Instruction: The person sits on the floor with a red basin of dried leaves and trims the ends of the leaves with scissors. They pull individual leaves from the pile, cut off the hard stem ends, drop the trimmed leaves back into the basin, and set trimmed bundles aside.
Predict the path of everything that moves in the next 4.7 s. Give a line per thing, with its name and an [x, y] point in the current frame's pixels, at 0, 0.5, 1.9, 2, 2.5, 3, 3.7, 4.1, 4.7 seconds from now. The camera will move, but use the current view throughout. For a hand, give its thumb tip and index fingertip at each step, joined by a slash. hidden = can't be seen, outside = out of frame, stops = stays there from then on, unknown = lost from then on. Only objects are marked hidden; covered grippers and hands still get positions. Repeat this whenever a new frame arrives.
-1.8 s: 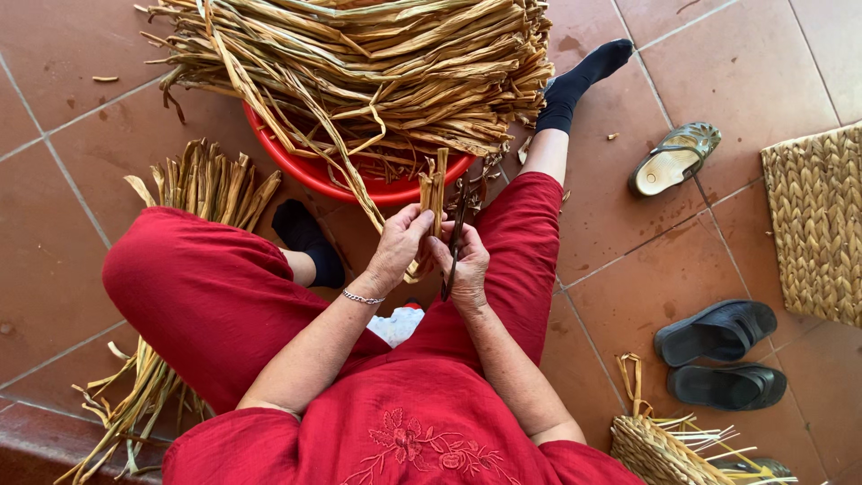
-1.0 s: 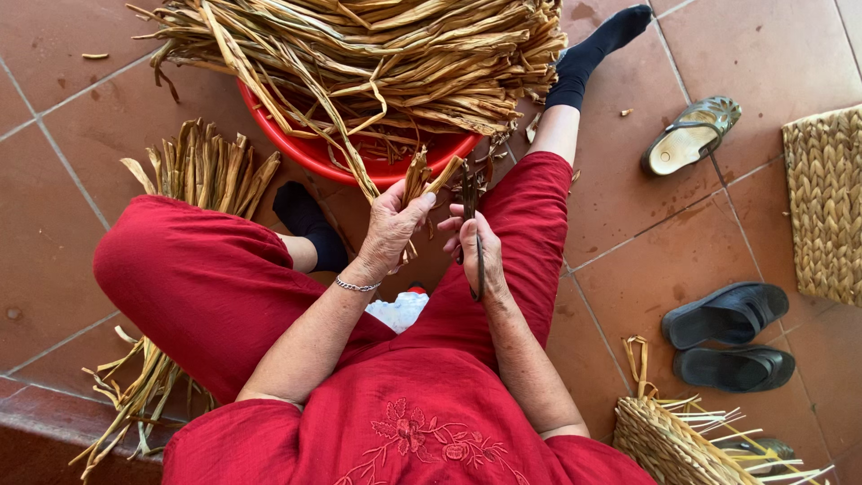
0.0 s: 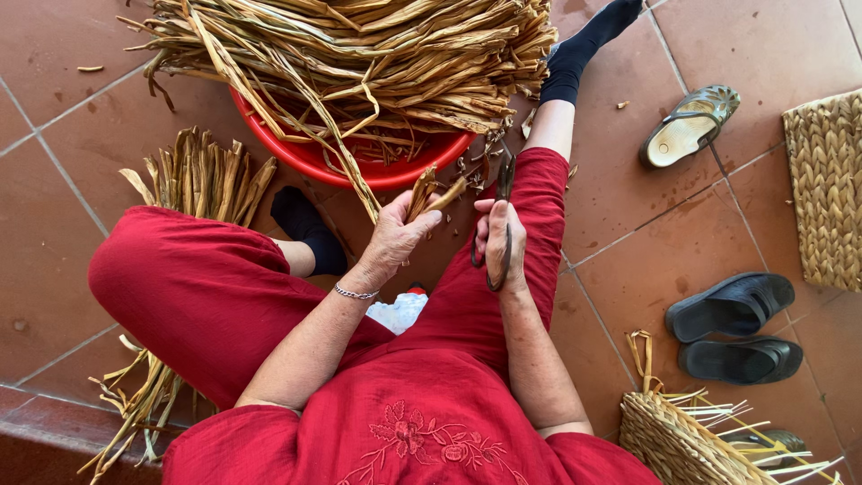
dark metal scissors: [502, 205] [477, 207] [473, 218] [476, 216] [481, 221] [460, 228] [451, 235] stops
left hand: [437, 217]/[438, 201] [439, 220]/[440, 209] [429, 206]/[430, 214] [428, 208]/[428, 209] [447, 230]/[447, 196] [425, 199]/[430, 192] [432, 202]/[434, 201] stops
right hand: [502, 205]/[478, 210] [453, 209]/[458, 202] [473, 216]/[454, 231] [465, 216]/[456, 225] [458, 217]/[462, 214] [458, 223]/[443, 212] [445, 231]/[440, 235] [447, 233]/[437, 230] [453, 229]/[442, 235]

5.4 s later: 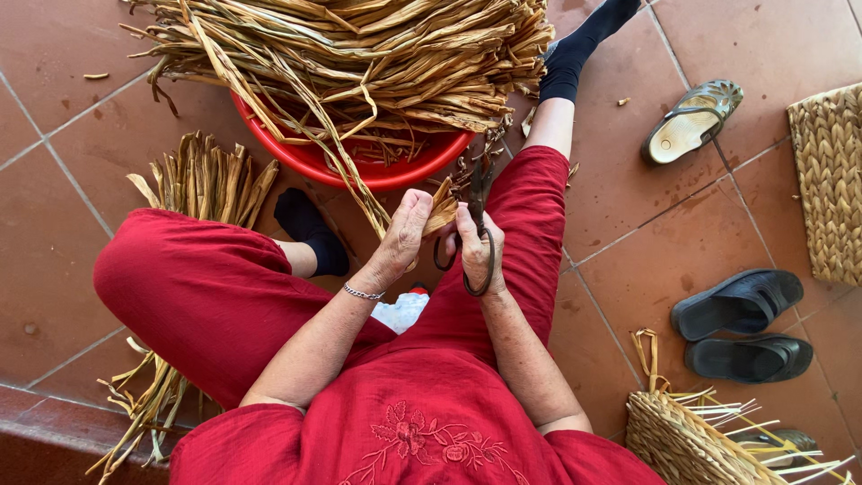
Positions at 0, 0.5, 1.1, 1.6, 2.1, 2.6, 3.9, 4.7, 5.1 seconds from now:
dark metal scissors: [474, 218] [485, 217] [493, 211] [490, 209] [464, 195] [440, 239] [466, 216] [489, 207] [558, 247]
bundle of long dried leaves: [370, 206] [370, 216] [359, 206] [377, 177] [357, 251] [385, 210] [361, 212] [374, 239] [421, 219]
left hand: [424, 199]/[433, 208] [437, 206]/[438, 213] [366, 160]/[374, 165] [386, 100]/[390, 104] [442, 267]/[454, 257] [381, 151]/[398, 160] [433, 191]/[433, 190] [453, 234]/[448, 166] [433, 221]/[472, 235]
right hand: [462, 212]/[452, 208] [464, 209]/[461, 209] [479, 204]/[472, 205] [472, 203]/[468, 202] [442, 186]/[438, 183] [418, 257]/[419, 241] [468, 205]/[451, 225] [465, 201]/[466, 200] [526, 258]/[523, 249]

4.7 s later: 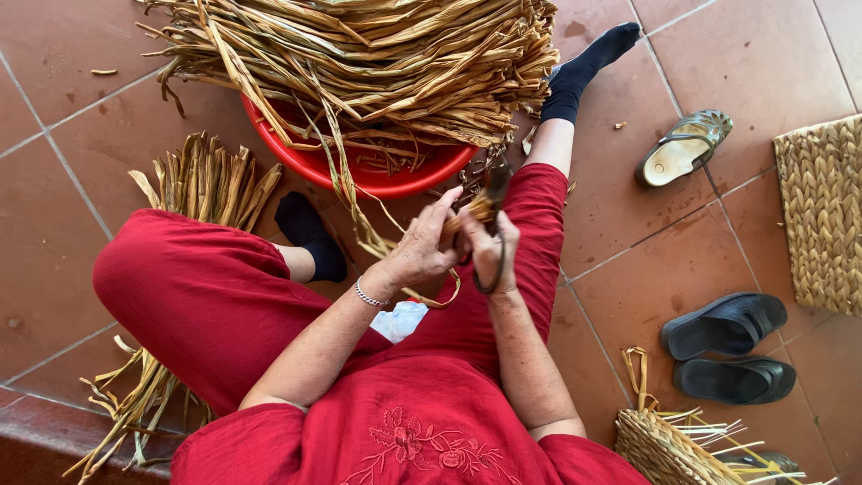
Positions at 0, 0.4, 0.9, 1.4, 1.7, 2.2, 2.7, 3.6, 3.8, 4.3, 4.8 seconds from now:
dark metal scissors: [492, 220] [559, 261] [640, 374] [504, 315] [447, 291] [458, 223] [479, 223] [504, 217] [504, 219] [484, 245] [456, 246]
bundle of long dried leaves: [377, 245] [425, 228] [437, 257] [332, 156] [319, 132] [382, 169] [382, 183] [402, 213] [401, 213] [388, 208] [398, 214]
left hand: [455, 244]/[454, 178] [436, 230]/[473, 246] [347, 139]/[360, 143] outside outside [375, 179]/[383, 182] [382, 193]/[388, 193] [392, 223]/[403, 220] [392, 221]/[399, 222] [388, 195]/[397, 201] [394, 208]/[405, 219]
right hand: [468, 213]/[468, 212] [528, 270]/[524, 261] [606, 415]/[599, 391] [483, 326]/[481, 315] [435, 306]/[432, 271] [458, 233]/[439, 200] [490, 232]/[461, 186] [514, 226]/[482, 189] [518, 225]/[480, 204] [489, 262]/[464, 215] [438, 252]/[448, 210]

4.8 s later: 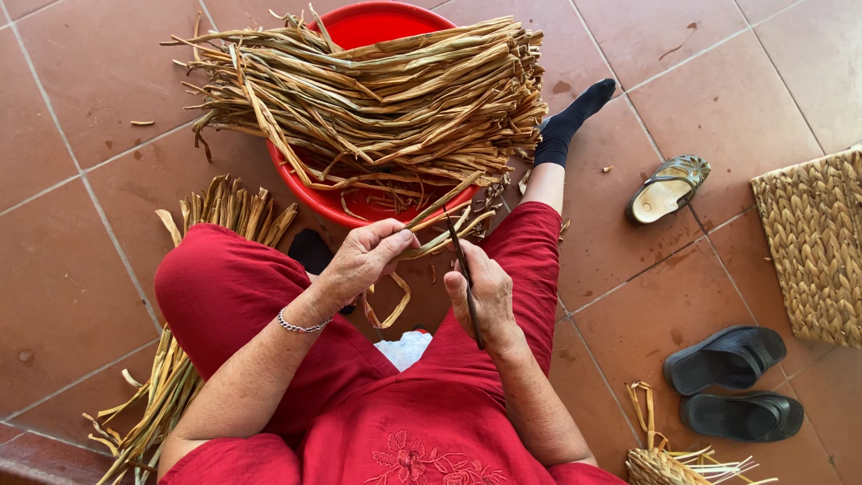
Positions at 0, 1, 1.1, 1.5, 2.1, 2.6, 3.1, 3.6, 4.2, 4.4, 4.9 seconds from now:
dark metal scissors: [462, 269] [487, 258] [489, 250] [506, 251] [496, 253] [490, 262] [482, 264] [470, 261] [468, 263] [462, 262] [471, 260]
bundle of long dried leaves: [408, 242] [419, 248] [419, 250] [390, 236] [172, 209] [44, 361] [157, 391] [166, 371] hidden hidden hidden
left hand: [405, 237]/[415, 247] [414, 251]/[424, 259] [414, 255]/[422, 262] [404, 258]/[403, 218] [84, 146]/[109, 165] outside [97, 441]/[110, 435] [221, 358]/[230, 366] [258, 276]/[243, 243] [267, 276]/[257, 249] [261, 137]/[260, 129]
right hand: [446, 273]/[454, 238] [488, 261]/[470, 235] [491, 260]/[470, 242] [534, 242]/[483, 241] [522, 232]/[474, 243] [512, 226]/[469, 243] [494, 224]/[460, 247] [473, 225]/[452, 250] [465, 229]/[453, 251] [460, 230]/[447, 250] [451, 235]/[457, 226]

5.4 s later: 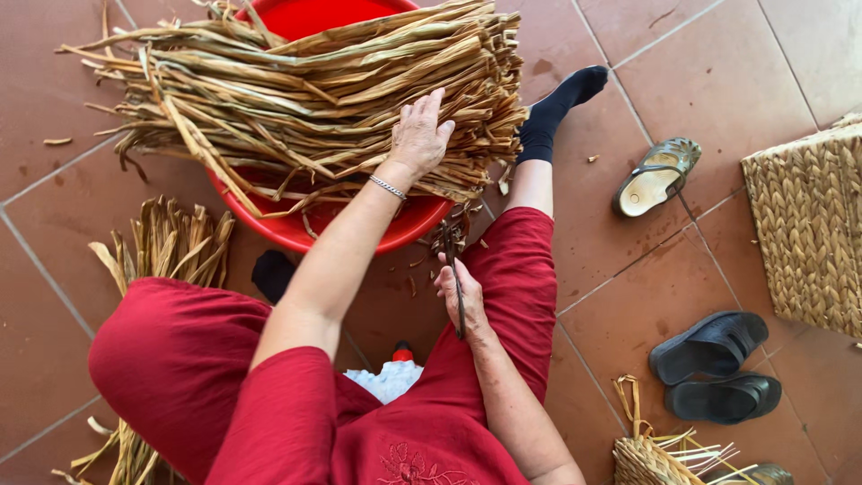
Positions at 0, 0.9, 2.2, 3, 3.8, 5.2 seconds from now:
dark metal scissors: [453, 269] [457, 290] [472, 275] [465, 272] [460, 281] [472, 280]
bundle of long dried leaves: hidden [333, 219] [381, 157] [363, 222] [361, 227] [372, 223]
left hand: [460, 119]/[449, 78] [438, 252]/[443, 252] [466, 123]/[465, 108] [449, 227]/[451, 226] [445, 244]/[445, 247] [459, 250]/[459, 246]
right hand: [440, 257]/[437, 242] [451, 296]/[447, 263] [485, 256]/[453, 262] [463, 272]/[452, 253] [457, 278]/[445, 278] [467, 281]/[462, 258]

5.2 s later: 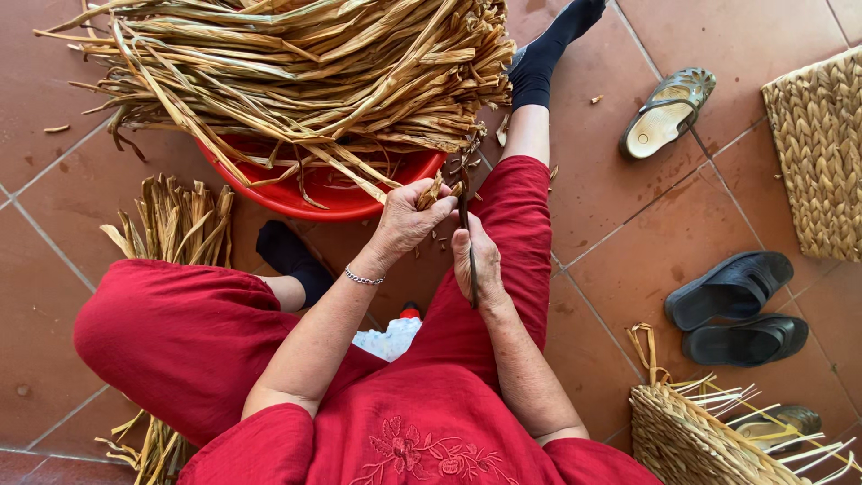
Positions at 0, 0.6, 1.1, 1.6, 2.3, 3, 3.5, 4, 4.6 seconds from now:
dark metal scissors: [466, 229] [463, 232] [482, 224] [486, 222] [483, 216] [467, 240] [476, 238] [490, 232] [456, 249]
bundle of long dried leaves: [361, 179] [360, 176] [356, 177] [367, 91] [330, 164] [333, 218] [335, 228] [344, 219] [338, 207]
left hand: [452, 201]/[452, 196] [448, 201]/[450, 198] [442, 183]/[435, 177] [429, 26]/[419, 12] [444, 148]/[449, 133] [439, 227]/[442, 214] [446, 233]/[448, 211] [447, 232]/[448, 207] [435, 210]/[435, 204]
right hand: [459, 229]/[456, 210] [459, 235]/[453, 221] [501, 212]/[463, 222] [505, 207]/[469, 216] [485, 213]/[464, 208] [461, 246]/[455, 226] [449, 234]/[457, 223] [469, 227]/[467, 224] [448, 246]/[441, 230]

